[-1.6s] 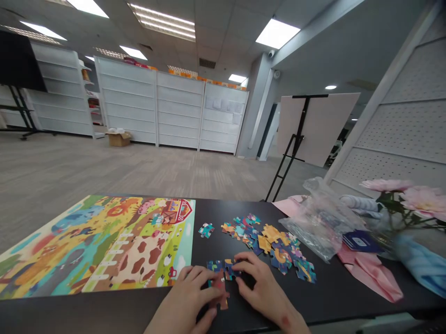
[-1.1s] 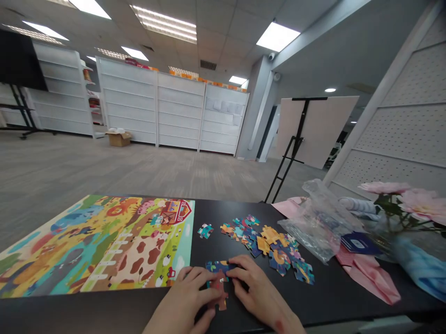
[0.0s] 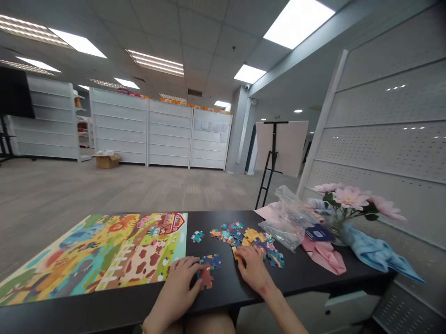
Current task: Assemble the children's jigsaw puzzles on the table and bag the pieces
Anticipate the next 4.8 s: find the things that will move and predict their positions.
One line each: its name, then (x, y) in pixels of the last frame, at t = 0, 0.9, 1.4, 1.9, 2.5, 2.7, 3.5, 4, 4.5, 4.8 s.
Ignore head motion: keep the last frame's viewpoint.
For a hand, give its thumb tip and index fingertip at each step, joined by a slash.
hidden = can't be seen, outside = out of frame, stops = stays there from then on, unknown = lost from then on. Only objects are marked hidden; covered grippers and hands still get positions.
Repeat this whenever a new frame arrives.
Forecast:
orange honey-pot puzzle piece: (215, 233) (216, 234) (232, 274) (219, 277) (215, 277) (216, 281) (219, 284) (217, 286) (212, 292) (208, 289)
right hand: (242, 261)/(234, 257) (222, 239)/(217, 232) (234, 285)/(230, 271) (224, 281)/(218, 279) (223, 285)/(212, 281) (225, 290)/(215, 284) (228, 293)/(218, 282) (219, 291)/(216, 284) (225, 302)/(214, 297) (220, 301)/(206, 299)

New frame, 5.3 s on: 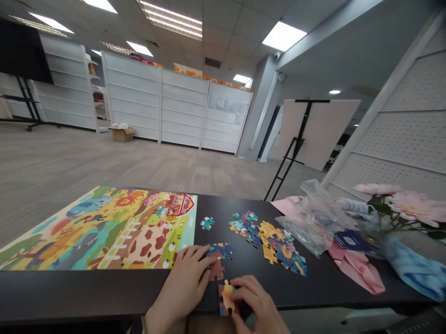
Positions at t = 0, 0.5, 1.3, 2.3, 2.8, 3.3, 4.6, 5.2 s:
orange honey-pot puzzle piece: (226, 298) (230, 270) (228, 270) (228, 286) stops
left hand: (205, 269)/(220, 258) (204, 270)/(219, 259) (205, 270)/(219, 259) (203, 265)/(217, 254) (205, 265)/(217, 255) (204, 267)/(218, 256) (207, 266)/(217, 252) (202, 261)/(210, 249)
right hand: (243, 310)/(231, 302) (240, 281)/(230, 278) (238, 280)/(227, 280) (240, 297)/(230, 294) (237, 298)/(227, 296) (236, 296)/(225, 293) (234, 301)/(227, 299) (251, 274)/(244, 274)

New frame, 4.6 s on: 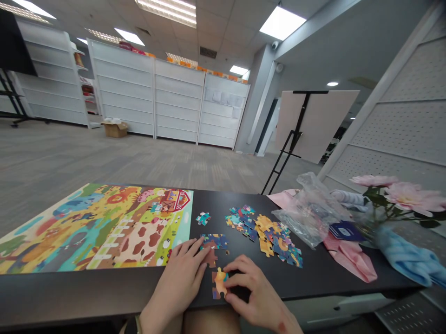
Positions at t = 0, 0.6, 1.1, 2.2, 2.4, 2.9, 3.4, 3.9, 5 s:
blue and teal puzzle piece: hidden hidden (248, 256) (254, 270) stops
blue puzzle piece with orange moon: hidden hidden (260, 250) (260, 256) (257, 246) (226, 232) (215, 223) (215, 231) (214, 230)
left hand: (203, 261)/(213, 247) (198, 256)/(206, 244) (198, 257)/(205, 244) (198, 262)/(207, 246) (199, 261)/(207, 247) (204, 236)/(211, 226) (201, 220)/(207, 214) (202, 241)/(211, 215) unknown
right hand: (230, 296)/(223, 294) (247, 268)/(241, 268) (262, 288)/(251, 276) (267, 267)/(262, 258) (263, 253)/(260, 248) (231, 222)/(229, 220) (221, 220)/(216, 215) (218, 223)/(215, 220) (248, 216)/(244, 211)

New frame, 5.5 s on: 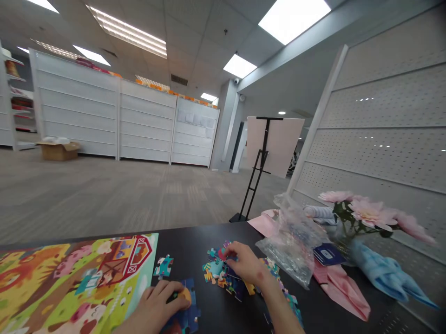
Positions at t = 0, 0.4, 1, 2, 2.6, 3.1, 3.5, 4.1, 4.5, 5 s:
blue puzzle piece with orange and brown edge: hidden (234, 269) (235, 254) (203, 304) outside outside outside outside outside outside
left hand: outside/(188, 308) outside/(191, 308) (170, 331)/(185, 306) (170, 328)/(180, 305) (173, 321)/(179, 301) (175, 320)/(177, 302) (174, 323)/(177, 301) outside/(174, 305) outside/(174, 307) outside/(182, 300)
right hand: (230, 267)/(224, 261) (239, 289)/(229, 267) (235, 261)/(231, 260) (207, 307)/(204, 294) (203, 332)/(195, 321) outside outside outside outside outside

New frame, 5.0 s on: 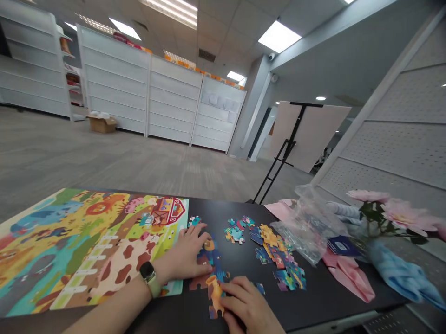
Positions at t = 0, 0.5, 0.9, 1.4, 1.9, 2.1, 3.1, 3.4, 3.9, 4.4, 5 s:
orange honey-pot puzzle piece: (217, 296) (225, 294) stops
blue and teal puzzle piece: (259, 289) (259, 289) (254, 298) (257, 284) stops
brown puzzle piece: hidden hidden hidden hidden hidden hidden (252, 261) (252, 264) (165, 327) (206, 298) (205, 294)
yellow puzzle piece: hidden hidden (278, 239) (273, 238) (263, 231) (239, 248) hidden hidden (248, 261) stops
left hand: (209, 272)/(211, 246) (212, 286)/(222, 266) (213, 253)/(216, 251) (208, 244)/(211, 246) (203, 243)/(210, 246) (201, 241)/(209, 242) (219, 268)/(231, 258) (226, 259)/(232, 250) (163, 313)/(160, 293) (199, 293)/(198, 285) (199, 303)/(200, 305)
right hand: (229, 313)/(216, 309) (276, 317)/(269, 288) (265, 317)/(260, 296) (277, 248)/(276, 234) (267, 241)/(260, 232) (251, 262)/(237, 257) (260, 270)/(254, 255) (257, 272)/(252, 258) (245, 297)/(238, 288) (245, 299)/(236, 292) (233, 307)/(222, 309)

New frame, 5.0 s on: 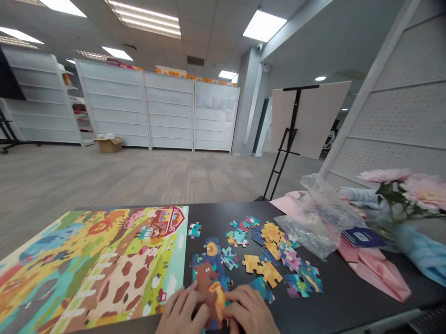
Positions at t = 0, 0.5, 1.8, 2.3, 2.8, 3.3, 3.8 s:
brown puzzle piece: (206, 307) (218, 309) stops
light blue leaf-patterned puzzle piece: (229, 258) (236, 259) hidden (186, 313) (182, 309) (188, 322) outside
yellow puzzle piece: (252, 264) hidden (194, 297) hidden hidden hidden hidden
left hand: (203, 317)/(204, 318) (203, 313)/(210, 319) outside/(210, 316) (177, 304)/(179, 294) (178, 310)/(180, 292) outside/(183, 321) outside/(217, 333)
right hand: (238, 319)/(226, 322) (248, 269)/(240, 265) (241, 313)/(231, 312) unknown

